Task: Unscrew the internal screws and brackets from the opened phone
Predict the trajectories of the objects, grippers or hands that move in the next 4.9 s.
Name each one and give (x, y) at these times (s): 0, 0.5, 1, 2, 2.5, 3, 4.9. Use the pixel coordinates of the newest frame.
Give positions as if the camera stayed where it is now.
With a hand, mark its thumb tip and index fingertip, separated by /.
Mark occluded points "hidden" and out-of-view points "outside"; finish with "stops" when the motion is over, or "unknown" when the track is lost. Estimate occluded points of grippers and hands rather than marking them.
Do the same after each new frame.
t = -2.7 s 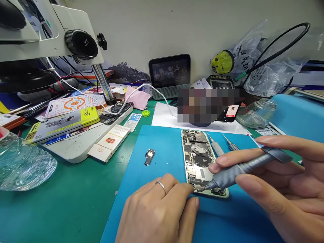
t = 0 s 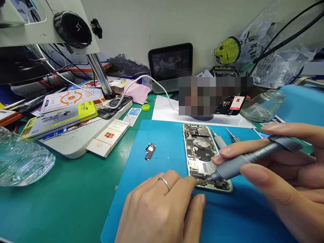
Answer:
grey precision screwdriver: (250, 159) (249, 159) (250, 152) (235, 154) (226, 157) (229, 159) (254, 175)
left hand: (180, 188)/(197, 192) (181, 188)/(197, 195) (178, 181)/(193, 181) (181, 183)/(195, 170) stops
right hand: (227, 157)/(260, 133) (233, 160)/(270, 129) (225, 152)/(261, 129) (216, 156)/(227, 128) (233, 171)/(240, 126) (235, 169)/(245, 126) (212, 195)/(227, 142)

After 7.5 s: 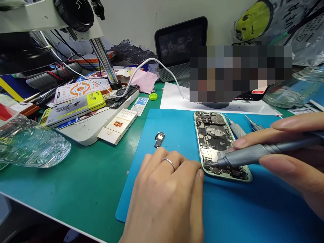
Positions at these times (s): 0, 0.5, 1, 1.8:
left hand: (186, 165)/(198, 188) (186, 164)/(198, 189) (184, 165)/(199, 189) (183, 165)/(203, 179)

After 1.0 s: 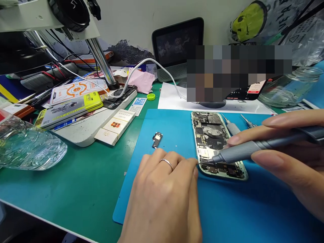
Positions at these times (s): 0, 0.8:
left hand: (182, 165)/(196, 188) (181, 165)/(201, 178)
right hand: (238, 145)/(252, 122) (258, 144)/(276, 119)

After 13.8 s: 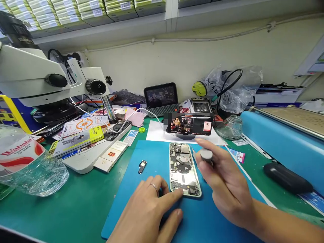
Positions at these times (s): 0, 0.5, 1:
grey precision screwdriver: (205, 157) (201, 163) (201, 162)
right hand: (202, 161)/(190, 139) (186, 153)/(183, 163) (186, 152)/(184, 161)

